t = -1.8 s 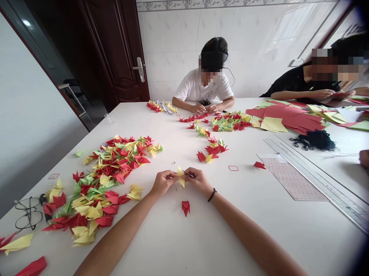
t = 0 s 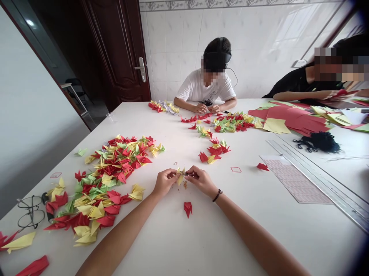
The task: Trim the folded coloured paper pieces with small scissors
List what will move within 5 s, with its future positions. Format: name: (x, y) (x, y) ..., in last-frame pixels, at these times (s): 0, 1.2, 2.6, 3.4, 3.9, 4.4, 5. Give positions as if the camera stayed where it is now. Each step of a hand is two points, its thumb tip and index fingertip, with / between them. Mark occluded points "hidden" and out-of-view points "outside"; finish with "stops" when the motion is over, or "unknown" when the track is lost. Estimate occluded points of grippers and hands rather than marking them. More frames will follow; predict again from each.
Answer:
left hand: (180, 174)/(180, 174) (180, 174)/(180, 175) (181, 175)/(180, 174) (182, 178)/(182, 176) (182, 177)/(180, 176) (180, 174)/(178, 165) (182, 175)/(182, 177)
right hand: (185, 177)/(189, 177) (186, 175)/(191, 178) (187, 174)/(190, 170) (187, 175)/(186, 176) (186, 174)/(187, 175) (185, 181)/(182, 165) (184, 178)/(182, 169)

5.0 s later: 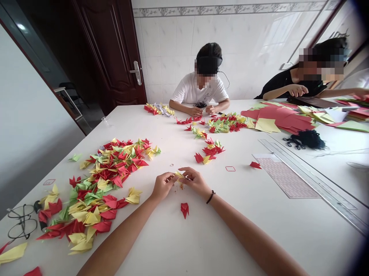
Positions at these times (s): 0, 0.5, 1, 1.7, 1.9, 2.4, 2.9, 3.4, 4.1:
small dark scissors: (188, 177) (216, 156) (210, 159) (207, 159) (207, 160) (207, 161) (206, 160) (199, 164) (186, 173)
yellow folded paper crane: (179, 177) (208, 155) (198, 150) stops
yellow folded paper crane: (134, 193) (134, 193) (134, 193) (133, 200) (135, 203) (138, 204) (163, 205) (167, 167) (176, 173)
left hand: (178, 176)/(179, 179) (172, 173)/(174, 172) (168, 177)/(171, 173) (134, 200)/(134, 195) (138, 204)/(135, 194) (126, 208)/(136, 199) (153, 208)/(163, 202) (169, 168)/(169, 166) (178, 175)/(178, 174)
right hand: (180, 179)/(178, 171) (208, 155)/(208, 152) (203, 159)/(203, 156) (201, 160)/(201, 160) (201, 160)/(200, 160) (201, 161)/(200, 161) (201, 161)/(200, 161) (194, 164)/(193, 163) (180, 174)/(182, 177)

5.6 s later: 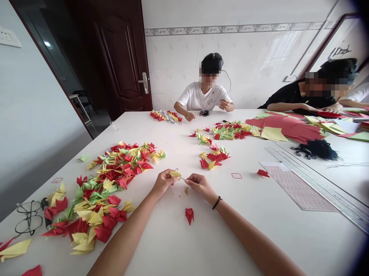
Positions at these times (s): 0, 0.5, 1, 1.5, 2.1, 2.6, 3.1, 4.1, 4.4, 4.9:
yellow folded paper crane: (175, 175) (175, 175) (175, 175) (174, 176) (179, 179) (183, 178) (183, 181) (181, 183) stops
left hand: (179, 178)/(178, 175) (179, 178)/(179, 175) (179, 178)/(179, 176) (182, 181)/(177, 175) (184, 183)/(180, 172) (180, 180)/(181, 173) (184, 182)/(184, 180) (182, 182)/(180, 181) stops

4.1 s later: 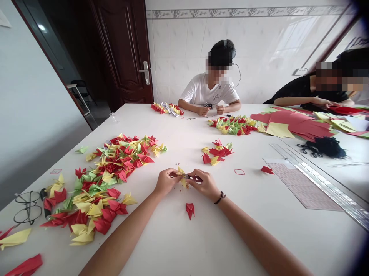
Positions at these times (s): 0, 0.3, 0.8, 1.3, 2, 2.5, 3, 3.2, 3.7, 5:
small dark scissors: (192, 178) (191, 176) (190, 177) (192, 175) (193, 176) (217, 160) (207, 159) (208, 161) (192, 173) (192, 178)
red folded paper crane: (190, 209) (190, 209) (190, 209) (190, 209) (190, 209) (190, 209) (188, 212) (187, 201) (175, 170) (179, 174)
left hand: (184, 176)/(181, 175) (183, 176)/(181, 175) (183, 177)/(181, 177) (184, 176)/(181, 177) (185, 176)/(184, 176) (190, 185)/(186, 179) (190, 217)/(186, 211) (192, 202)/(187, 200) (176, 170)/(174, 167) (181, 174)/(178, 167)
right hand: (187, 180)/(190, 179) (188, 177)/(192, 179) (188, 177)/(191, 179) (188, 176)/(191, 174) (185, 177)/(188, 180) (214, 159)/(220, 152) (203, 162)/(207, 154) (203, 163)/(205, 158) (189, 176)/(191, 177) (188, 179)/(189, 181)

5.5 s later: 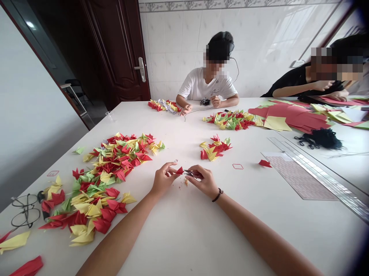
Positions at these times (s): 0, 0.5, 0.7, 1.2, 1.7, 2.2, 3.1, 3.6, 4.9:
red folded paper crane: (179, 171) (182, 176) stops
left hand: (181, 173)/(177, 164) (183, 176)/(181, 166) (183, 177)/(182, 166) (185, 179)/(184, 175) (185, 178)/(184, 175) (183, 177)/(183, 176) stops

